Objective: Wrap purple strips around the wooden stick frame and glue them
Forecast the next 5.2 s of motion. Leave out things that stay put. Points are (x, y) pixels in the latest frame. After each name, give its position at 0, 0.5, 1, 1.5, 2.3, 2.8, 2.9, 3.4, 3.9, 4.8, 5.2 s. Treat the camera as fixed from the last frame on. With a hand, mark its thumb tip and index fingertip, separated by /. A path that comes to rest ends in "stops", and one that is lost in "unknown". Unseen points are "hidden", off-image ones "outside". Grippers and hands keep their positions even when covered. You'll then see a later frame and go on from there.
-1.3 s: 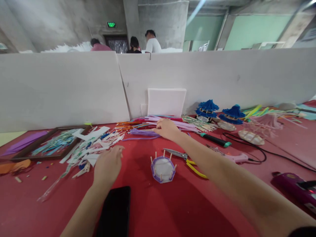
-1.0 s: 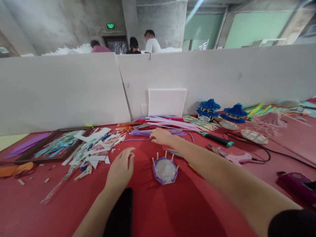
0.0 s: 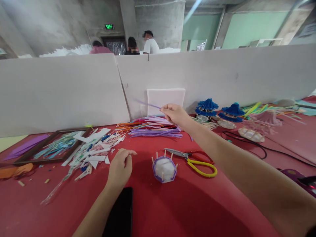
purple pipe cleaner strip: (167, 111) (189, 155) (189, 156) (184, 176) (200, 168) (201, 179) (198, 176) (202, 176) (204, 178) stops
left hand: (130, 154)/(136, 155) (138, 156)/(139, 152) (128, 152)/(129, 146) (153, 161)/(155, 154) (148, 161)/(147, 167) (151, 161)/(148, 161) (152, 163)/(148, 163) (145, 158)/(141, 155) (140, 155)/(134, 151) (138, 153)/(133, 158) (142, 155)/(133, 158)
right hand: (161, 110)/(161, 112) (185, 150)/(188, 152) (185, 152)/(187, 152) (174, 171)/(177, 176) (191, 159)/(194, 165) (186, 170)/(191, 173) (184, 166)/(190, 172) (186, 160)/(190, 164) (186, 158)/(185, 155) (188, 153)/(187, 152) (187, 154)/(187, 153)

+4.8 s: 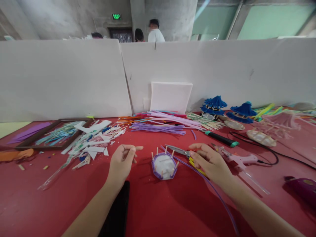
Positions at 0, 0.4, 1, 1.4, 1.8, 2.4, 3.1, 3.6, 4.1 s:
round purple-rimmed frame with wooden sticks: (164, 165) (164, 165) (164, 165) (164, 165) (164, 165) (167, 176) (162, 181) (152, 165) (151, 165)
left hand: (136, 146)/(131, 151) (141, 150)/(131, 152) (141, 151)/(139, 144) (137, 147)/(137, 146) (112, 137)/(117, 143) (152, 156)/(159, 154) (153, 158)/(176, 179) (144, 149)/(165, 158) (142, 149)/(160, 154)
right hand: (190, 151)/(190, 150) (190, 152)/(189, 151) (189, 153)/(189, 151) (189, 153)/(188, 152) (186, 157)/(182, 156) (178, 164)/(173, 165) (179, 167)/(171, 160) unknown

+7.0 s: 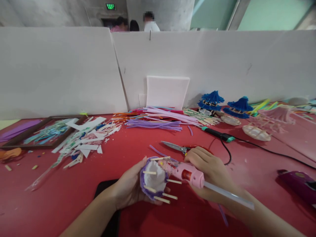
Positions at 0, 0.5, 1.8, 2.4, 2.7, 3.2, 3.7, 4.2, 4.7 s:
round purple-rimmed frame with wooden sticks: (154, 178) (153, 177) (153, 174) (153, 171) (153, 171) (153, 169) (151, 168) (151, 168) (151, 165)
pink hot glue gun: (185, 172) (184, 171) (185, 167) (184, 165) (184, 165) (183, 165) stops
left hand: (148, 157)/(167, 175) (148, 157)/(167, 174) (147, 156)/(164, 166) (146, 155)/(162, 158) (147, 157)/(161, 155) (147, 157)/(160, 154) (145, 156)/(158, 152) (147, 157)/(156, 151) (146, 156)/(154, 148)
right hand: (193, 171)/(188, 170) (194, 171)/(191, 171) (194, 167)/(195, 168) (195, 166)/(194, 168) (194, 167)/(194, 167) (193, 166)/(194, 167) (192, 166)/(191, 167) stops

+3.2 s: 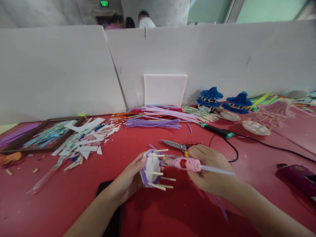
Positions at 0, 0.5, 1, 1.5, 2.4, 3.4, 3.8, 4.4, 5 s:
round purple-rimmed frame with wooden sticks: (152, 169) (151, 168) (151, 167) (150, 165) (142, 159) (142, 160) (142, 160) (141, 159) (140, 157)
pink hot glue gun: (183, 163) (181, 163) (181, 163) (181, 164) (187, 164) (186, 167) (186, 167) (188, 165) (216, 156)
left hand: (146, 156)/(159, 153) (145, 156)/(157, 151) (146, 157)/(155, 150) (145, 156)/(153, 147) (135, 154)/(144, 147) (132, 157)/(143, 150) (131, 155)/(142, 150) (131, 154)/(139, 149) (129, 151)/(141, 140)
right hand: (193, 163)/(193, 165) (191, 164)/(191, 165) (192, 163)/(192, 166) (192, 164)/(190, 166) (190, 162)/(183, 160) (191, 164)/(186, 164) (191, 164)/(187, 164) (192, 165)/(189, 164) unknown

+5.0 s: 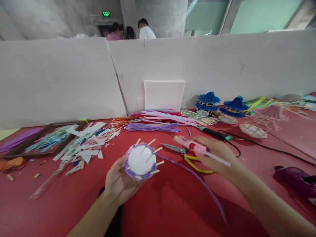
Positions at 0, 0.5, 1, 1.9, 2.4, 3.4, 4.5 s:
round purple-rimmed frame with wooden sticks: (141, 161) (140, 158) (137, 156) (147, 164) (152, 161) (155, 166) (156, 165)
purple pipe cleaner strip: (198, 177) (198, 177) (195, 177) (197, 166) (189, 146) (183, 144) (187, 157)
pink hot glue gun: (214, 159) (228, 155) (231, 156) stops
left hand: (131, 155)/(141, 144) (127, 151)/(138, 147) (125, 147)/(141, 144) (140, 160)/(148, 149) (145, 157)/(150, 148) (147, 160)/(152, 155) (153, 162)/(157, 156)

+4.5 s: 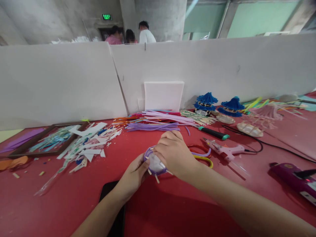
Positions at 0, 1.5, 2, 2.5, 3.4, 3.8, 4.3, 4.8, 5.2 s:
round purple-rimmed frame with wooden sticks: (157, 161) (150, 158) (149, 155) (153, 155) (155, 156) (157, 157) (158, 162) (153, 156) (149, 150)
purple pipe cleaner strip: (185, 153) (185, 162) (179, 162) (180, 156) (177, 150) (179, 153) (179, 155) (170, 144) (155, 133)
left hand: (154, 158)/(157, 153) (145, 157)/(149, 151) (143, 155)/(147, 149) (148, 161)/(148, 147) (147, 154)/(150, 148) (148, 156)/(151, 148) (152, 159)/(153, 154) (147, 155)/(146, 153) (141, 155)/(139, 153)
right hand: (154, 153)/(156, 154) (157, 152)/(158, 156) (153, 153)/(154, 155) (154, 149)/(155, 151) (152, 148)/(154, 151) (153, 150)/(157, 152) (153, 155)/(157, 153) (154, 150)/(149, 145) (147, 167)/(145, 156)

